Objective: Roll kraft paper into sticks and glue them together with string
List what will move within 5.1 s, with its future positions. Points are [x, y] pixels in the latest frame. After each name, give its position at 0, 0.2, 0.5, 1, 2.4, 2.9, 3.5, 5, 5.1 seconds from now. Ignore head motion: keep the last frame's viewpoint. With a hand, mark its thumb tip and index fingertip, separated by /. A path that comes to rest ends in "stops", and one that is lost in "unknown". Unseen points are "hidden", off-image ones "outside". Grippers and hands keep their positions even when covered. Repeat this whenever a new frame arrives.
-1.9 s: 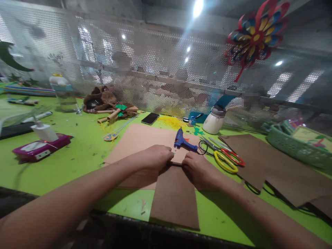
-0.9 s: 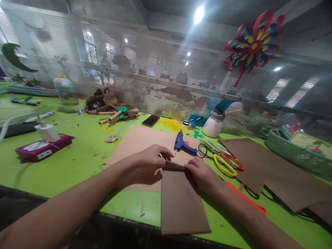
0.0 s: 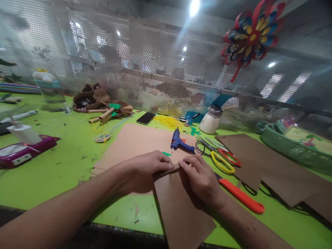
small brown kraft paper sheet: [181, 205] [180, 203] [182, 207] [184, 208] [174, 193] [178, 204] [173, 201] stops
left hand: [178, 170]/[174, 176] [177, 168]/[175, 175] [177, 172]/[173, 180] [178, 171]/[171, 179] [177, 157]/[176, 166] [175, 165]/[175, 168] [172, 166]/[171, 167] [170, 169]/[169, 174] unknown
right hand: [187, 170]/[177, 164] [187, 169]/[181, 160] [184, 166]/[183, 171] [187, 168]/[193, 171] [195, 168]/[185, 167] [175, 165]/[176, 171] [175, 168]/[174, 170] [187, 174]/[185, 176] [187, 175]/[186, 177]

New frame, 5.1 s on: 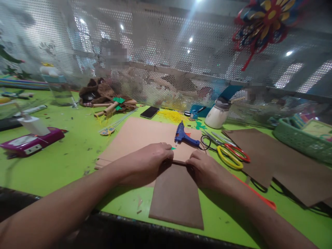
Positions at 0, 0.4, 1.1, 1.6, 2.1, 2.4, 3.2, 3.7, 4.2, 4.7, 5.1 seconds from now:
small brown kraft paper sheet: [177, 194] [178, 192] [179, 197] [183, 198] [186, 193] [185, 187] [184, 189] [183, 185] [187, 184] [196, 193] [166, 174]
right hand: [190, 169]/[189, 170] [191, 165]/[187, 166] [190, 163]/[182, 159] [187, 161]/[187, 165] [190, 158]/[189, 157] [192, 157]/[190, 159] [189, 158]/[189, 162] [188, 160]/[187, 166] [193, 151]/[197, 159] [194, 187]/[184, 182] [191, 161]/[187, 167]

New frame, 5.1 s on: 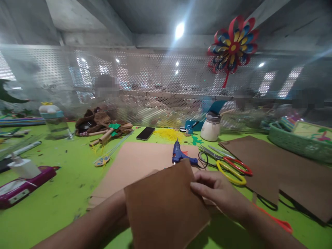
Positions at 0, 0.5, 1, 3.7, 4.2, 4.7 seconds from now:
small brown kraft paper sheet: [166, 206] [182, 238] [183, 225] hidden hidden [176, 222]

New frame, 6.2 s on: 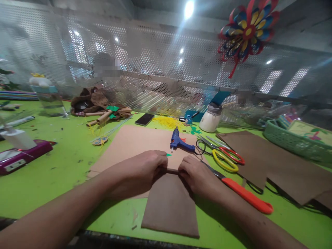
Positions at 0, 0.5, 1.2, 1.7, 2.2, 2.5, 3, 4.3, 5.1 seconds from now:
small brown kraft paper sheet: [171, 202] [171, 203] [171, 202] [171, 197] [172, 198] [174, 197] [174, 197] [178, 195] [178, 187]
right hand: [181, 172]/[181, 176] [187, 177]/[186, 177] [187, 173]/[185, 177] [188, 169]/[178, 164] [189, 168]/[179, 161] [184, 169]/[178, 166] [183, 171]/[179, 176] [184, 164]/[185, 172] [191, 156]/[189, 166]

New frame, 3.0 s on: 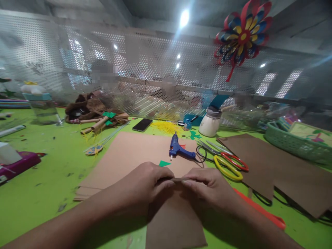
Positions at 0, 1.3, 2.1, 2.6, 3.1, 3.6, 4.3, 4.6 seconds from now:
small brown kraft paper sheet: [175, 216] [180, 213] [179, 203] [198, 233] [172, 217] [170, 208] stops
right hand: [184, 184]/[180, 190] [186, 176]/[187, 184] [192, 167]/[191, 177] [193, 214]/[182, 213] [182, 184]/[178, 188] [176, 178]/[173, 179] [182, 180]/[178, 181] [181, 180]/[179, 185]

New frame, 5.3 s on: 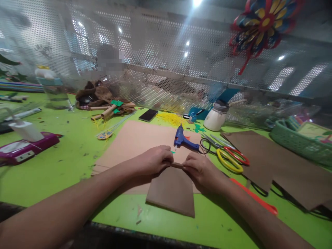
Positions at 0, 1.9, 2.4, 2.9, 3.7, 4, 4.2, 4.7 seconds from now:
left hand: [172, 163]/[172, 167] [168, 166]/[169, 171] [176, 155]/[164, 168] [181, 165]/[172, 173] [179, 167]/[177, 175] [178, 166]/[179, 170] [171, 166]/[170, 172] [173, 165]/[165, 173]
right hand: [185, 167]/[183, 172] [188, 173]/[187, 174] [187, 172]/[184, 176] [188, 170]/[182, 171] [188, 169]/[184, 173] [190, 168]/[186, 172] [192, 166]/[187, 170] [191, 164]/[188, 172]

